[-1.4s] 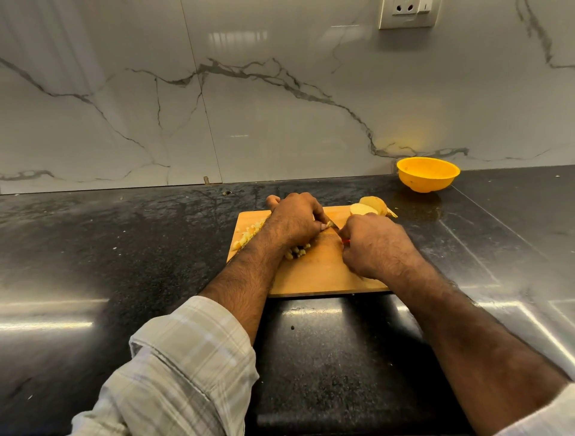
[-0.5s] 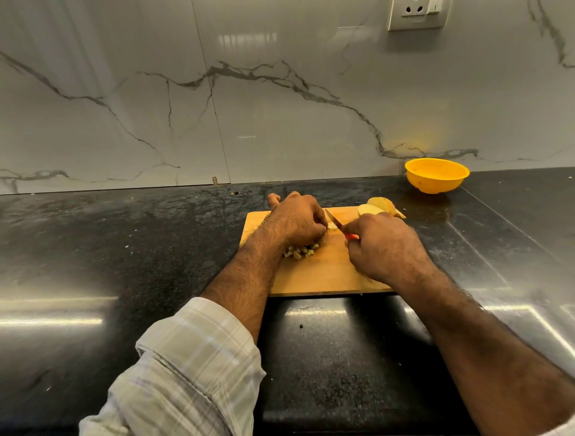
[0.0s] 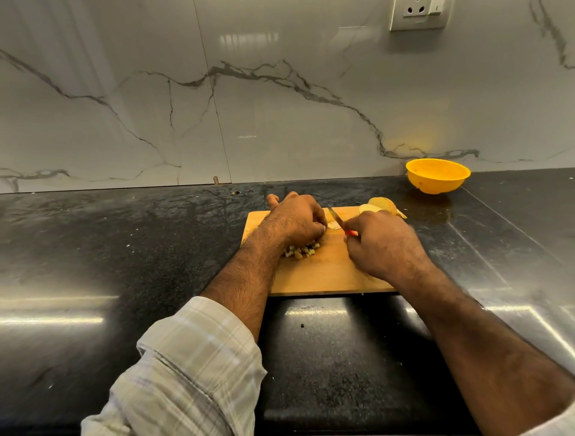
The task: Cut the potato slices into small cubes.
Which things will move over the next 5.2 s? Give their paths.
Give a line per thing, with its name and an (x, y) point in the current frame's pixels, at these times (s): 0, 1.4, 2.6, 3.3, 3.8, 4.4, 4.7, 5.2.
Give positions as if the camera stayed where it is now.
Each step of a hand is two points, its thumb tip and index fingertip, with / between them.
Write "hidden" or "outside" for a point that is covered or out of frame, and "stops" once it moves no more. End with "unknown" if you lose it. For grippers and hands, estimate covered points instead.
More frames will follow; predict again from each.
small knife with red handle: (344, 227) (355, 229) (403, 191) (374, 206) (370, 211) (366, 221) stops
small potato piece: hidden hidden (375, 231) (351, 235) (346, 229) (348, 240) stops
left hand: (323, 225)/(325, 225) (306, 196)/(302, 201) (369, 232)/(358, 224) (354, 227)/(344, 227) (346, 220)/(340, 220) (345, 224)/(346, 222) (347, 218)/(344, 214) (348, 217)/(346, 208)
right hand: (345, 238)/(342, 224) (355, 235)/(356, 219) (406, 195)/(408, 187) (375, 208)/(378, 193) (372, 212)/(374, 199) (367, 224)/(370, 210) (365, 227)/(370, 213) (370, 224)/(374, 211)

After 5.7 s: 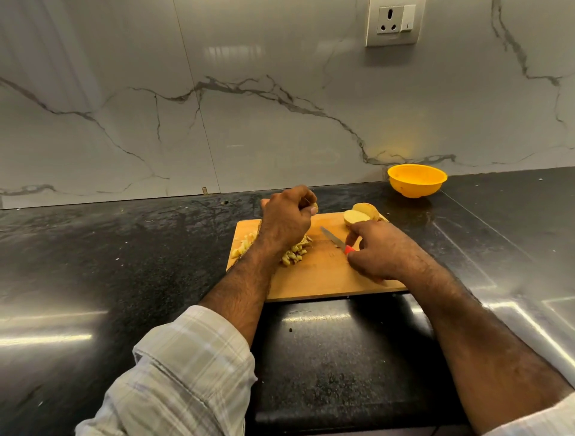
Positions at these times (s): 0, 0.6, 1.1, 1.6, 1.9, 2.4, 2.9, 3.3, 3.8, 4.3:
small knife with red handle: (342, 245) (338, 239) (334, 244) (333, 236) (332, 240) (332, 236) (328, 240) (328, 241) (335, 227) (342, 236)
small potato piece: (329, 241) (324, 236) (323, 237) (323, 235) (324, 235) (324, 235) (321, 235) (318, 236) (323, 233) (323, 233)
left hand: (316, 207)/(315, 204) (325, 233)/(319, 231) (319, 232)/(319, 231) (319, 232)/(314, 233) (319, 232)/(315, 234) (319, 232)/(315, 234) (319, 233)/(316, 234) (314, 232)/(313, 233) (315, 230)/(312, 233) (321, 229)/(316, 231)
right hand: (347, 251)/(346, 241) (341, 245)/(339, 231) (337, 253)/(332, 237) (335, 248)/(334, 234) (334, 251)/(331, 234) (333, 242)/(332, 229) (330, 250)/(329, 235) (331, 250)/(327, 235) (340, 234)/(337, 223) (346, 239)/(342, 226)

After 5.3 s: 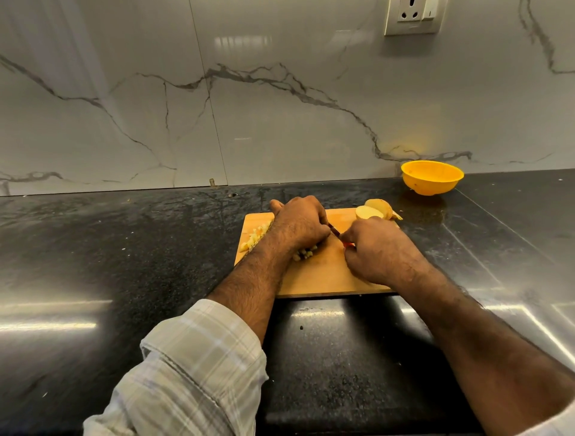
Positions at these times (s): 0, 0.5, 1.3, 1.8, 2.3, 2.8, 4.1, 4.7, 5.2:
small knife with red handle: (341, 238) (341, 229) (344, 237) (379, 203) (379, 201) (351, 235) (348, 234) (343, 240) (344, 232)
small potato piece: hidden hidden hidden (365, 235) (364, 233) (333, 229) (333, 228) (333, 233) (331, 228)
left hand: (328, 226)/(324, 228) (318, 223)/(317, 225) (313, 205)/(308, 211) (328, 211)/(320, 212) (366, 230)/(363, 229) (333, 223)/(331, 224) (332, 222)/(327, 223) (326, 224)/(327, 227) (326, 225)/(325, 227)
right hand: (345, 248)/(340, 234) (346, 237)/(341, 222) (345, 243)/(343, 228) (379, 209)/(381, 196) (379, 204)/(384, 191) (353, 243)/(351, 226) (349, 240)/(347, 227) (343, 250)/(341, 235) (349, 237)/(343, 224)

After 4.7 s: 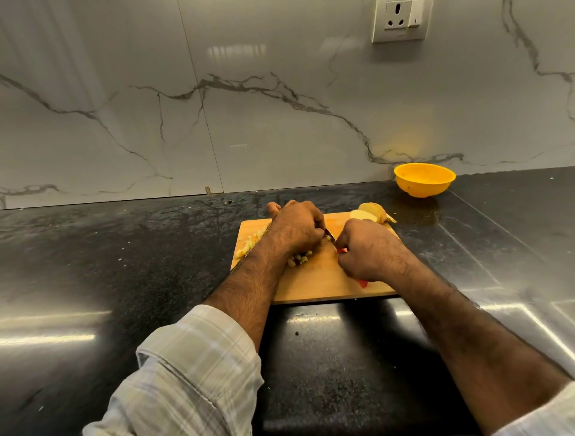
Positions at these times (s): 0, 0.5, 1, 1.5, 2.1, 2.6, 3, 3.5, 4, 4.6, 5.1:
small knife with red handle: (337, 245) (338, 236) (336, 239) (331, 237) (326, 242) (386, 199) (389, 198) (376, 202) (358, 231) (351, 238) (352, 235)
round potato slice: (362, 215) (362, 215) (362, 215) (362, 215) (362, 215) (362, 215) (361, 215) (348, 214) (340, 222) (334, 226) (338, 236)
left hand: (321, 229)/(322, 231) (320, 229)/(319, 231) (322, 229)/(322, 231) (322, 229)/(322, 233) (303, 202)/(304, 209) (355, 221)/(343, 211) (379, 227)/(357, 212) (357, 233)/(347, 204) (345, 239)/(339, 208) (343, 236)/(332, 219) (342, 233)/(330, 230)
right hand: (337, 254)/(336, 239) (342, 241)/(337, 228) (338, 246)/(334, 234) (332, 243)/(331, 233) (331, 244)/(326, 233) (396, 201)/(392, 198) (400, 199)/(401, 191) (387, 203)/(388, 192) (361, 237)/(366, 227) (352, 248)/(361, 235) (357, 251)/(361, 237)

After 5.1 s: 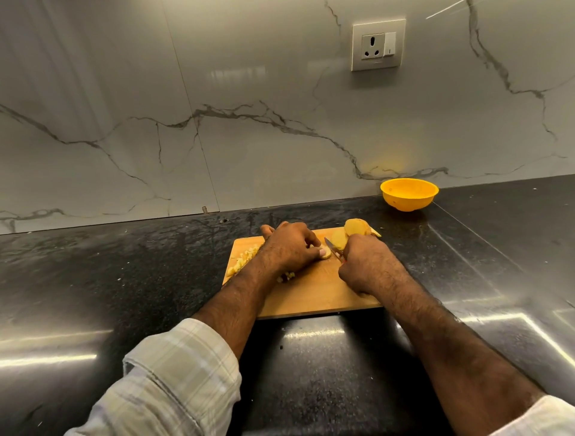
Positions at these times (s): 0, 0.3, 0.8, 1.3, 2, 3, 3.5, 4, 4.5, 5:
small knife with red handle: (337, 251) (337, 255) (325, 260) (321, 261) (319, 258) (317, 260) (316, 262) (316, 257) (310, 263) (336, 252)
round potato slice: (324, 252) (323, 252) (313, 257) (314, 258) (312, 259) (311, 257) (312, 255) (309, 255) (307, 253) (313, 248)
left hand: (328, 248)/(318, 246) (322, 251)/(315, 245) (312, 253)/(308, 248) (312, 256)/(312, 252) (308, 260)/(310, 252) (308, 259)/(308, 253) (308, 258)/(305, 253) (308, 258)/(301, 255) (303, 255)/(302, 254) (323, 252)/(302, 243)
right hand: (341, 265)/(346, 252) (338, 263)/(339, 252) (326, 267)/(327, 254) (322, 266)/(323, 253) (320, 268)/(321, 254) (318, 269)/(319, 256) (316, 269)/(317, 257) (316, 261)/(317, 256) (311, 266)/(313, 260) (338, 257)/(341, 247)

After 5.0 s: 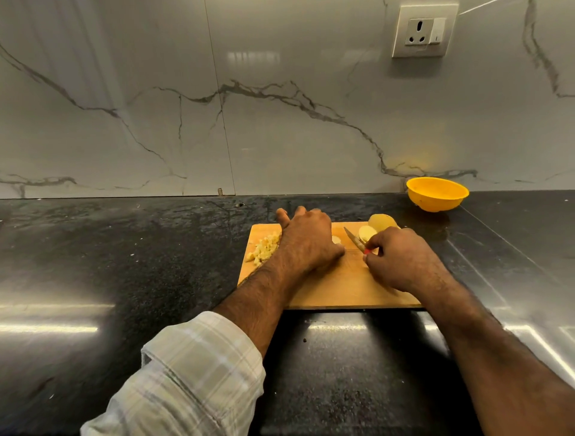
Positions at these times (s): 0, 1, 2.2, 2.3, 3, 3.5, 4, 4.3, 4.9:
small knife with red handle: (362, 246) (355, 251) (343, 246) (343, 245) (341, 247) (339, 251) (340, 253) (334, 251) (333, 252)
left hand: (347, 245)/(324, 234) (338, 243)/(340, 238) (331, 246)/(333, 240) (330, 246)/(331, 241) (328, 247)/(327, 242) (326, 246)/(326, 242) (324, 243)/(321, 242) (324, 245)/(323, 244) (318, 240)/(320, 244)
right hand: (365, 252)/(367, 242) (359, 270)/(355, 250) (343, 267)/(346, 249) (344, 265)/(345, 247) (343, 263)/(341, 246) (342, 270)/(340, 251) (341, 265)/(337, 248) (336, 267)/(333, 248) (334, 269)/(333, 249)

